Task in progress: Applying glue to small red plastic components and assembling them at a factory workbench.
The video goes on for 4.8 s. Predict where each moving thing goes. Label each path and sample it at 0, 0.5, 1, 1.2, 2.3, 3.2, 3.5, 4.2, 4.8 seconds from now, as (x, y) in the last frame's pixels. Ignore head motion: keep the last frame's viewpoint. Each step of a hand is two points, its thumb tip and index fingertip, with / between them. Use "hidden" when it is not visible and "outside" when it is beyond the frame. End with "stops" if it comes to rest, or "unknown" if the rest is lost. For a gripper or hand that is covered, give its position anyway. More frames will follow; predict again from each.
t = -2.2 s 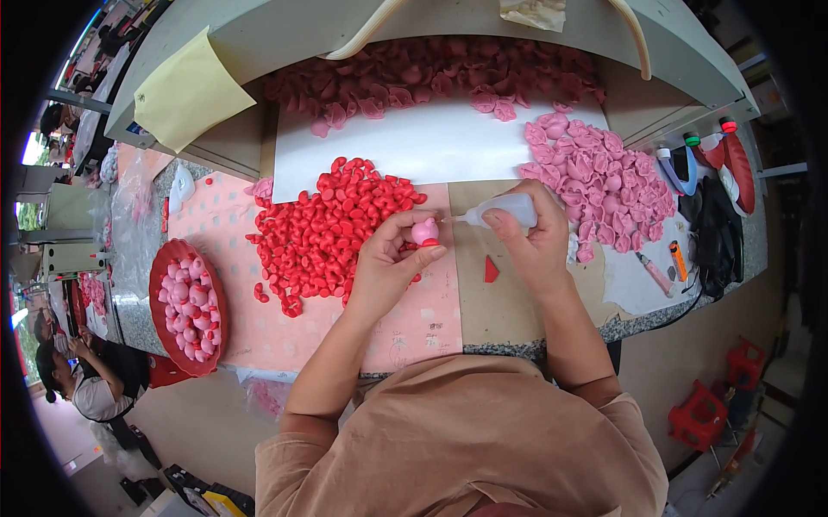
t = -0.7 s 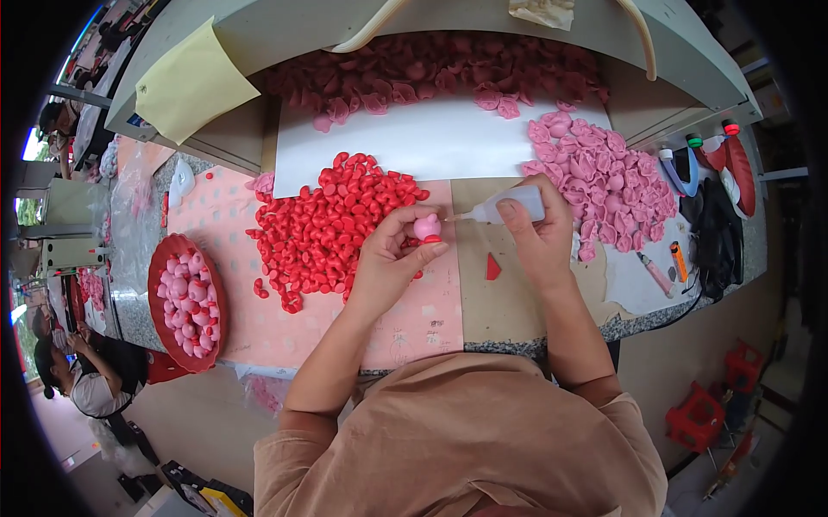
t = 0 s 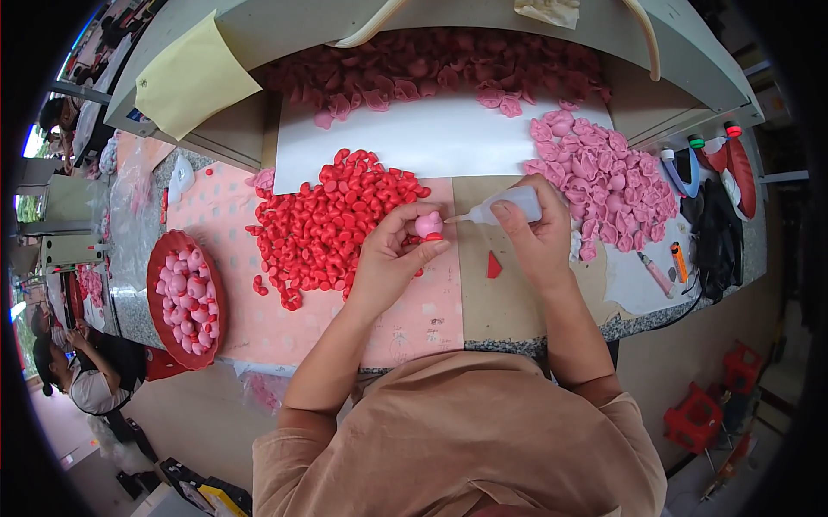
translucent glue bottle with needle tip: (508, 206) (511, 205) (510, 204) (510, 204) (479, 212) (477, 219) (476, 218) (522, 217) (551, 259)
pink plastic toy piece with red base: (430, 226) (429, 226) (429, 226) (429, 226) (432, 225) (437, 228) (436, 229) (413, 215) (424, 214)
crumpled white tissue: (576, 243) (576, 243) (576, 243) (576, 243) (576, 243) (576, 243) (576, 243) (547, 248) (532, 251)
right hand: (494, 206)/(508, 206) (496, 205)/(510, 203) (495, 204)/(511, 201) (495, 204)/(510, 201) (455, 219)/(442, 205) (452, 228)/(440, 216) (450, 228)/(437, 213) (483, 229)/(481, 217) (542, 255)/(549, 242)

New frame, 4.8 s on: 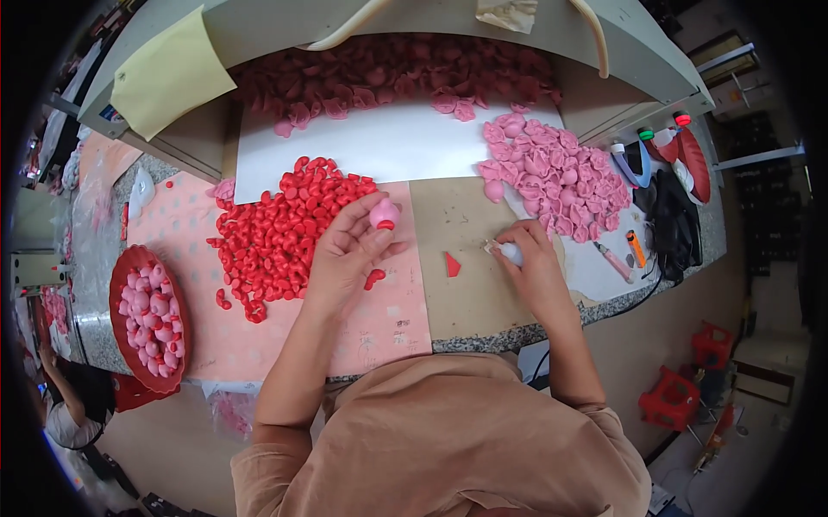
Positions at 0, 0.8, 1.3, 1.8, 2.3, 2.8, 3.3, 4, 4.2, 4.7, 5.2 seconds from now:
translucent glue bottle with needle tip: (510, 253) (451, 220) (505, 205) (453, 234) (455, 219) (451, 218) (448, 215) (448, 221) stops
pink plastic toy piece with red base: (384, 216) (404, 230) (404, 234) (413, 226) (405, 233) stops
crumpled white tissue: (492, 246) (418, 239) (459, 209) (483, 208) stops
left hand: (384, 232)/(381, 194) (410, 248)/(406, 212) (414, 254)/(397, 218) (399, 247)/(397, 214) (389, 237)/(394, 215) (390, 235)/(397, 217) (396, 238)/(401, 217) (388, 237)/(393, 216) (389, 236)/(395, 217) (390, 233)/(392, 228) (393, 235)/(393, 230)
right hand: (501, 250)/(506, 238) (418, 219)/(421, 212) (471, 201)/(472, 182) (416, 243)/(416, 210) (423, 228)/(410, 218) (418, 226)/(411, 215) (417, 226)/(410, 217) (417, 227)/(411, 217) (417, 228)/(412, 219) (416, 232)/(411, 222) (418, 232)/(418, 224)

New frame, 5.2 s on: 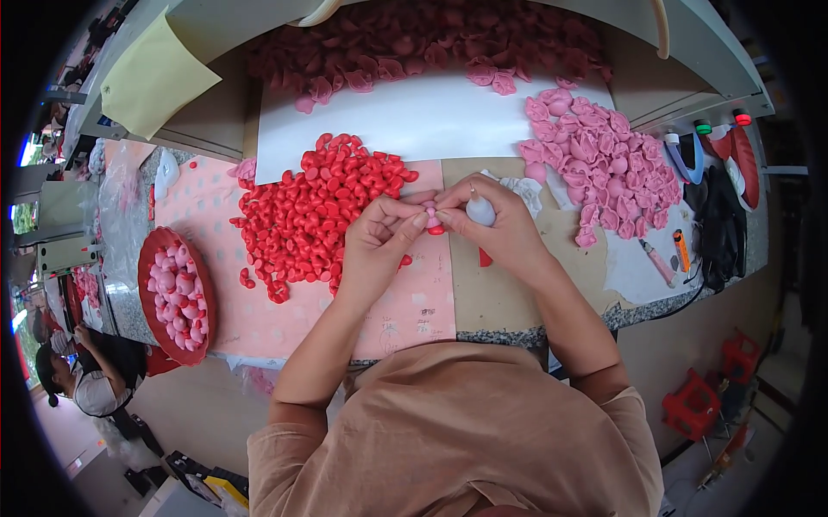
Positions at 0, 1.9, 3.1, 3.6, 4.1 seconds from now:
left hand: (421, 219)/(421, 214) (418, 221)/(421, 213) (419, 217)/(424, 194) unknown
right hand: (448, 217)/(450, 208) (446, 222)/(445, 210) (443, 209)/(437, 194) stops

